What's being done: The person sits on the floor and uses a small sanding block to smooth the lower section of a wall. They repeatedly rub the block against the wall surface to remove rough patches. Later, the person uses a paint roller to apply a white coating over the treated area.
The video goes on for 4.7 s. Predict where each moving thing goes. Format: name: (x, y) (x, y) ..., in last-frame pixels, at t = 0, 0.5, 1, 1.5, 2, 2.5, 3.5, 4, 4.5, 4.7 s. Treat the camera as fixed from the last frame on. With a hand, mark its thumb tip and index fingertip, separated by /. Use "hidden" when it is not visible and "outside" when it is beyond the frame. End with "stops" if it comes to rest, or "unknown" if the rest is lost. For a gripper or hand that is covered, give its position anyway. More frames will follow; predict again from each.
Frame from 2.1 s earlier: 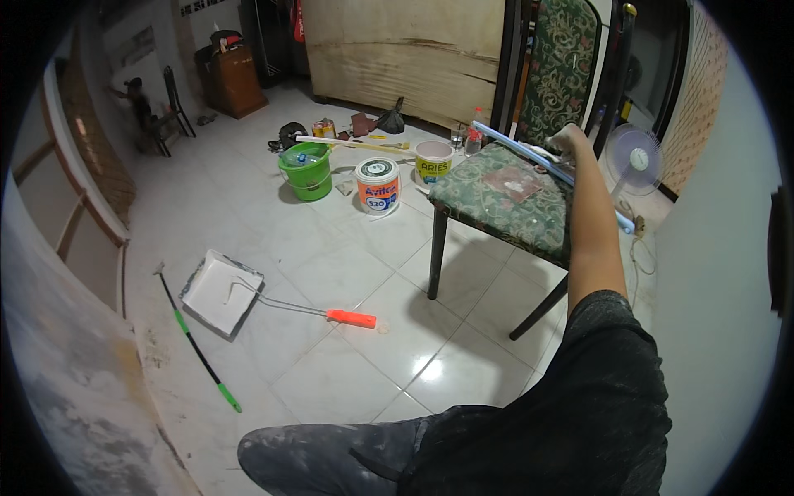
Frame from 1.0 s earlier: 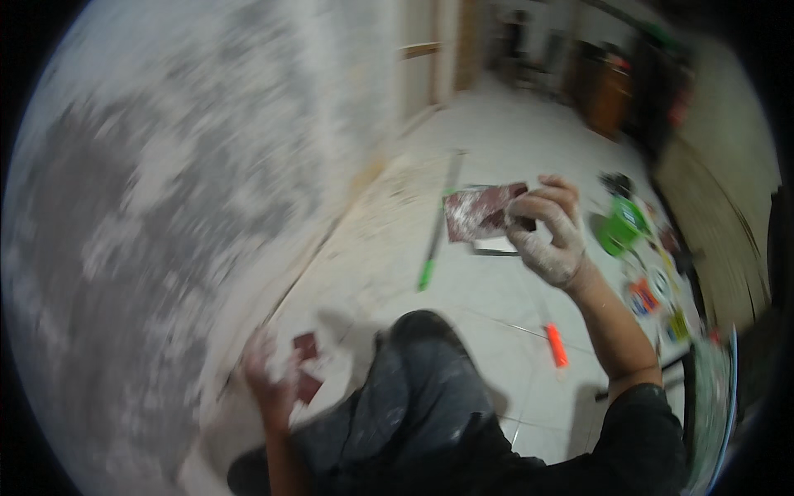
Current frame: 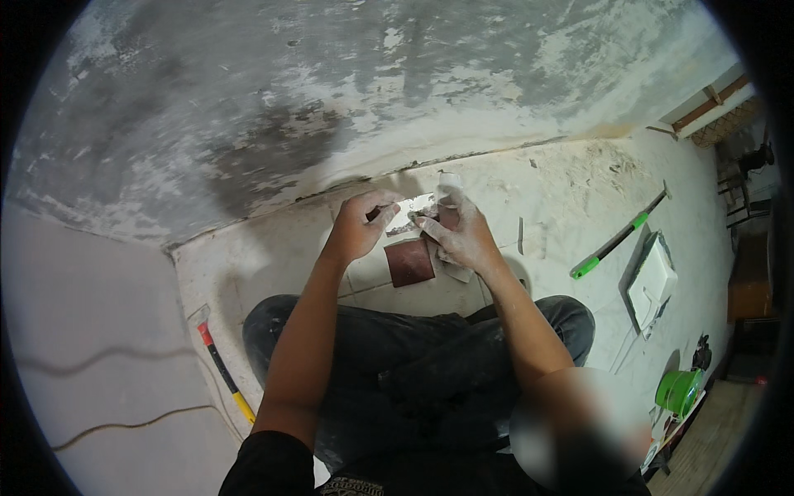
dusty worn sandpaper piece: (408, 213) (404, 221) (462, 199) (435, 198) (420, 199) (416, 201) (404, 206) (430, 204) (415, 194) (404, 202)
left hand: (398, 210)/(399, 204) (388, 196)/(393, 204) (402, 212)/(394, 196) (388, 207)/(406, 179) (410, 198)/(417, 199) (412, 205)/(408, 205) (399, 210)/(395, 208) (411, 215)/(416, 201) (387, 215)/(401, 193) (398, 214)/(415, 193)
right hand: (427, 219)/(444, 190) (428, 206)/(430, 212) (445, 198)/(443, 205) (448, 193)/(442, 204) (437, 198)/(442, 203) (471, 190)/(492, 168) (501, 171)/(488, 172) (469, 191)/(484, 178) (539, 163)/(552, 139) (582, 186)/(607, 166)

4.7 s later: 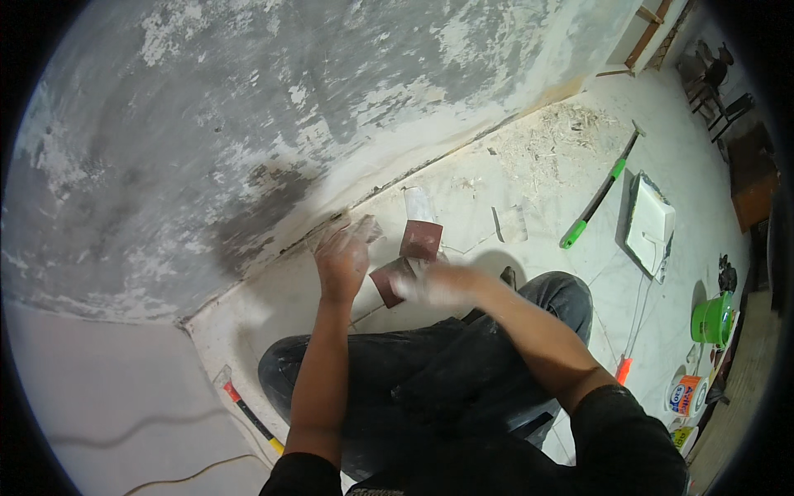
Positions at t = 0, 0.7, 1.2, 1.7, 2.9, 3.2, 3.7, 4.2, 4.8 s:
dusty worn sandpaper piece: (362, 231) (360, 208) (380, 224) (367, 232) (368, 242) (367, 236) (373, 240) (305, 266) (292, 244)
left hand: (361, 242)/(369, 219) (353, 229)/(357, 219) (376, 236)/(378, 223) (382, 236)/(370, 214) (379, 243)/(372, 230) (377, 236)/(370, 221) (359, 231)/(367, 227) (283, 269)/(288, 274) (277, 244)/(281, 240)
right hand: (500, 162)/(525, 131) (439, 205)/(445, 204) (392, 215)/(390, 206) (388, 229)/(388, 219) (387, 229)/(390, 236) (390, 230)/(389, 231) (382, 234)/(382, 242) (402, 215)/(410, 201) (397, 225)/(398, 206)

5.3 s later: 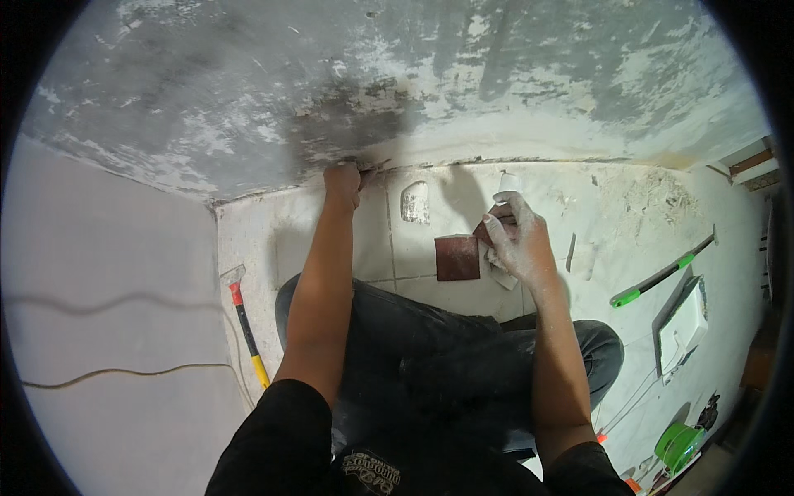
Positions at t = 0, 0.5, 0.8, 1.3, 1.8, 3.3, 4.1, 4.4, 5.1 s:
dusty worn sandpaper piece: (370, 171) (380, 166) (378, 168) (386, 166) (384, 165) (387, 171) (389, 168) (388, 168) (392, 160)
left hand: (353, 160)/(362, 156) (362, 160)/(373, 161) (365, 166)/(371, 167) (372, 163)/(377, 167) (370, 158)/(375, 161) (376, 168)/(382, 169) (370, 164)/(378, 162) (377, 166)/(382, 165) (373, 155)/(383, 156)
right hand: (494, 216)/(500, 201) (388, 151)/(382, 159) (396, 160)/(387, 161) (400, 159)/(393, 159) (400, 156)/(393, 157) (400, 168)/(396, 168) (396, 161)/(391, 161) (393, 158)/(390, 161) (399, 153)/(391, 154)

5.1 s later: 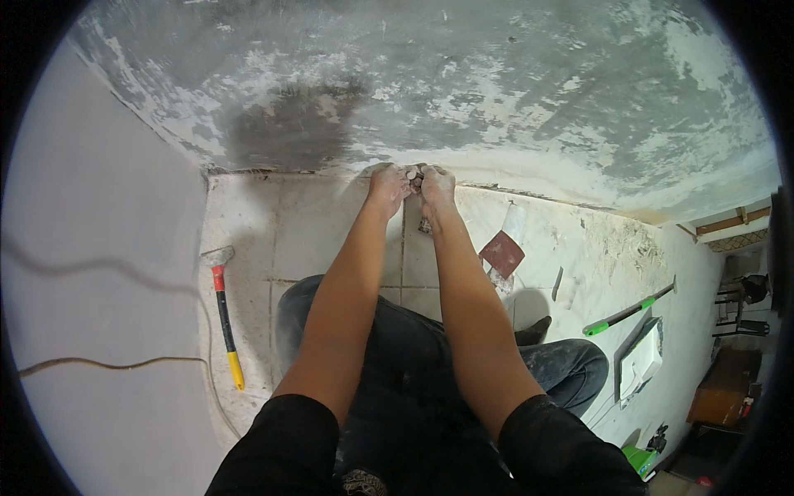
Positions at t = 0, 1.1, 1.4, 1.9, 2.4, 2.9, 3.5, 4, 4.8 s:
dusty worn sandpaper piece: (414, 174) (468, 181) (437, 179) (504, 181) (431, 182) (475, 184) (509, 185) (477, 172) (438, 176)
left hand: (397, 164)/(406, 168) (453, 173)/(462, 178) (420, 169)/(432, 171) (489, 174)/(498, 177) (416, 170)/(428, 172) (465, 174)/(472, 176) (493, 176)/(500, 177) (466, 159)/(474, 161) (420, 165)/(426, 171)
right hand: (423, 168)/(416, 168) (479, 176)/(475, 176) (446, 174)/(442, 173) (512, 175)/(509, 175) (442, 177)/(440, 178) (486, 180)/(480, 181) (520, 178)/(514, 179) (488, 166)/(481, 169) (453, 168)/(448, 172)

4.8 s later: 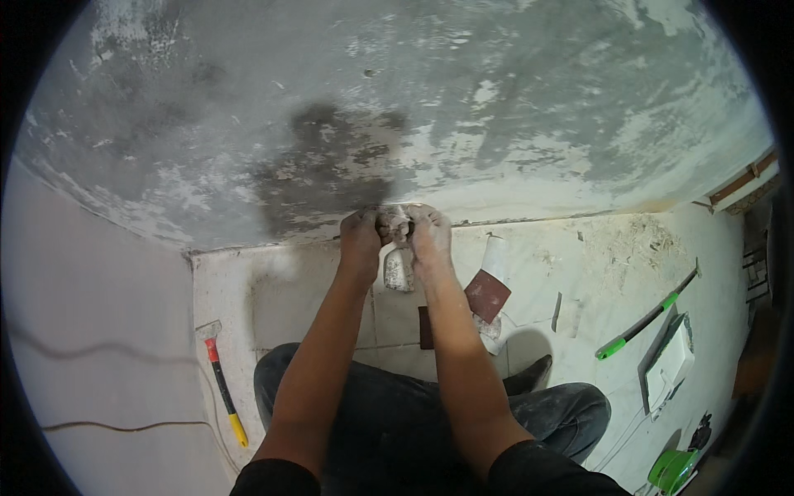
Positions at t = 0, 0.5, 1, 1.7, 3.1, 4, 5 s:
dusty worn sandpaper piece: (395, 221) (431, 225) (447, 202) (493, 202) (501, 196) (496, 197) (488, 200)
left hand: (374, 213)/(381, 218) (417, 229)/(417, 241) (349, 232)/(353, 237) (347, 227)/(351, 231) (359, 216)/(367, 230) (350, 205)/(367, 226) (345, 204)/(365, 227)
right hand: (409, 209)/(403, 215) (435, 222)/(438, 216) (436, 197)/(463, 196) (485, 201)/(508, 196) (494, 191)/(508, 192) (492, 191)/(493, 184) (492, 197)/(498, 188)

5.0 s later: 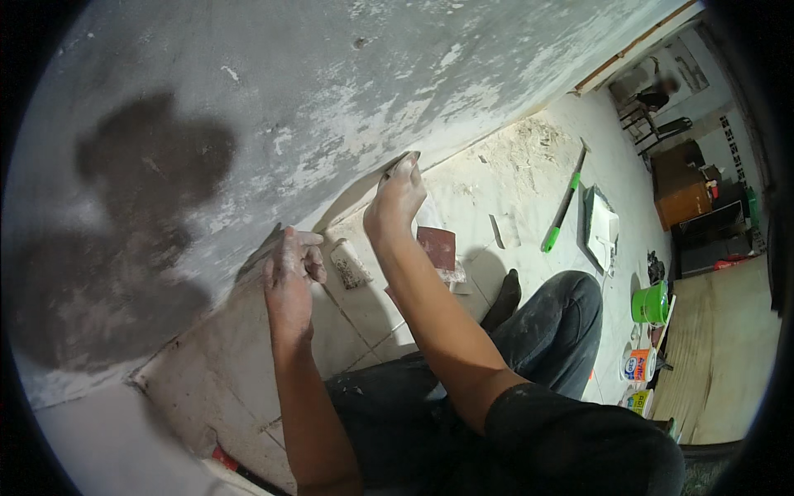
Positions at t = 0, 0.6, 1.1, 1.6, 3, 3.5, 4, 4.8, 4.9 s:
dusty worn sandpaper piece: (407, 161) (423, 144) (428, 147) (468, 143) (513, 215) (643, 403) (621, 449) (508, 413) (497, 417)
left hand: (287, 228)/(318, 241) (282, 232)/(314, 245) (298, 233)/(326, 248) (308, 228)/(336, 243) (472, 271)/(447, 234) (658, 400)/(637, 400) (647, 440)/(638, 430) (481, 429)/(459, 400) (472, 413)/(458, 397)
right hand: (413, 157)/(410, 147) (426, 138)/(429, 135) (436, 144)/(435, 138) (450, 138)/(441, 139) (550, 206)/(523, 192) (681, 377)/(682, 346) (621, 449)/(624, 428) (542, 422)/(554, 414) (535, 420)/(551, 401)

